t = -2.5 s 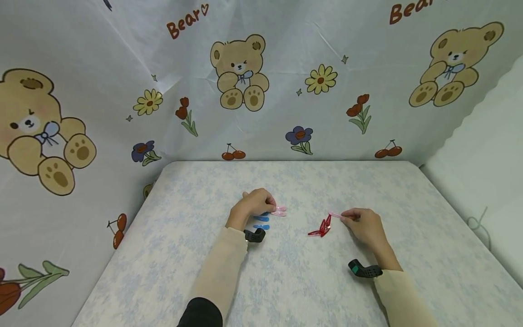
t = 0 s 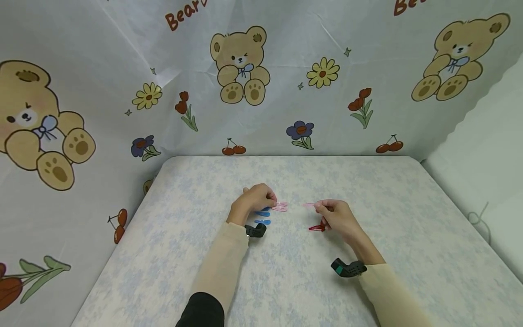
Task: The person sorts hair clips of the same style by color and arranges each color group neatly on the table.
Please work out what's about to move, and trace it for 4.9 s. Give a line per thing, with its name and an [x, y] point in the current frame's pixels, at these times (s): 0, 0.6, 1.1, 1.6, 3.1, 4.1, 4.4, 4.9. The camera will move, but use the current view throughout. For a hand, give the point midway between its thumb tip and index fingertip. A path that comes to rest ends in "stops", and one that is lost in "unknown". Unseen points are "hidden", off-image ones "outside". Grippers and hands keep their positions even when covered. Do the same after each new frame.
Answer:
pink hair clip: [311, 205] [291, 203] [280, 213] [277, 215] stops
right hand: [319, 208] [300, 206] [290, 214] [287, 216] [287, 217] [314, 203] [322, 209] [324, 226]

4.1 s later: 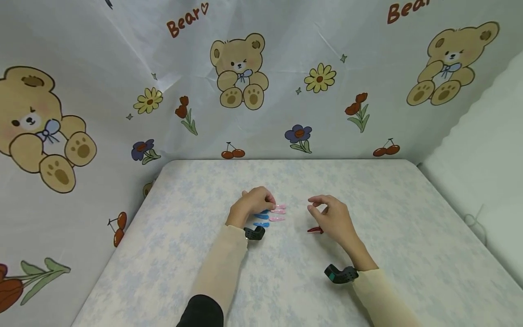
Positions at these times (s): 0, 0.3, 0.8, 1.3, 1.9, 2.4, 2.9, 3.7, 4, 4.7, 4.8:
red hair clip: [315, 230] [315, 230] [315, 230] [314, 229] [314, 228] [314, 227] [310, 222] [301, 203] [296, 206] [292, 208] [291, 208]
right hand: [312, 205] [321, 211] [323, 228] [321, 232] [321, 230] [320, 226] [316, 223] [307, 205] [302, 206] [298, 208] [298, 209]

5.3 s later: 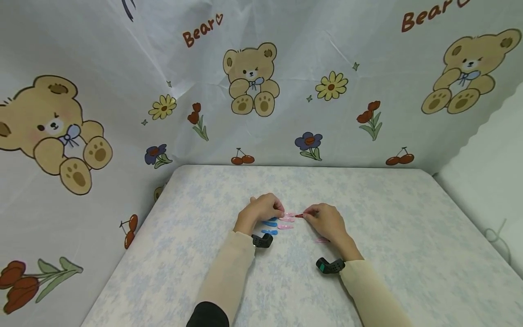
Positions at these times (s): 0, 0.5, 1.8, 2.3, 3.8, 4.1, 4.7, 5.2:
pink hair clip: [322, 241] [322, 241] [322, 241] [324, 240] [321, 237] [316, 235] [301, 231] [288, 231]
right hand: [307, 216] [308, 215] [326, 227] [329, 240] [325, 239] [320, 237] [308, 234] [297, 235]

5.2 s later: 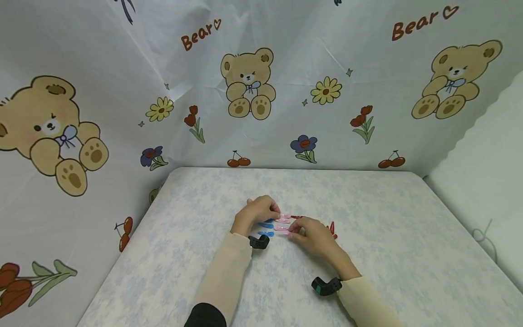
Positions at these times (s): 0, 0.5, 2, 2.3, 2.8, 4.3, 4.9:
red hair clip: [333, 228] [333, 228] [333, 228] [333, 228] [332, 227] [328, 218] [316, 211]
right hand: [293, 235] [288, 239] [326, 211] [334, 215] [334, 224] [332, 212] [324, 209]

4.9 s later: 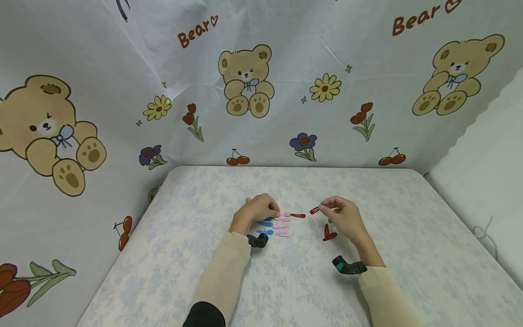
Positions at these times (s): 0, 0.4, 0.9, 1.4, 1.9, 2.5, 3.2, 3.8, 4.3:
red hair clip: [315, 210] [308, 211] [300, 216] [297, 220] stops
right hand: [323, 207] [316, 208] [307, 214] [304, 219] [304, 221] [306, 222] [305, 223] [305, 224] [304, 216]

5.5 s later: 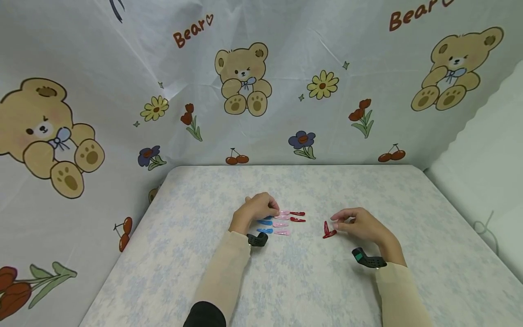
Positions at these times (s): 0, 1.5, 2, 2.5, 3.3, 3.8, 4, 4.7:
red hair clip: [330, 234] [330, 235] [331, 236] [330, 238] [319, 213] [309, 213] [304, 214] [296, 225]
right hand: [336, 224] [337, 234] [338, 236] [340, 236] [327, 216] [317, 216] [313, 216] [307, 227]

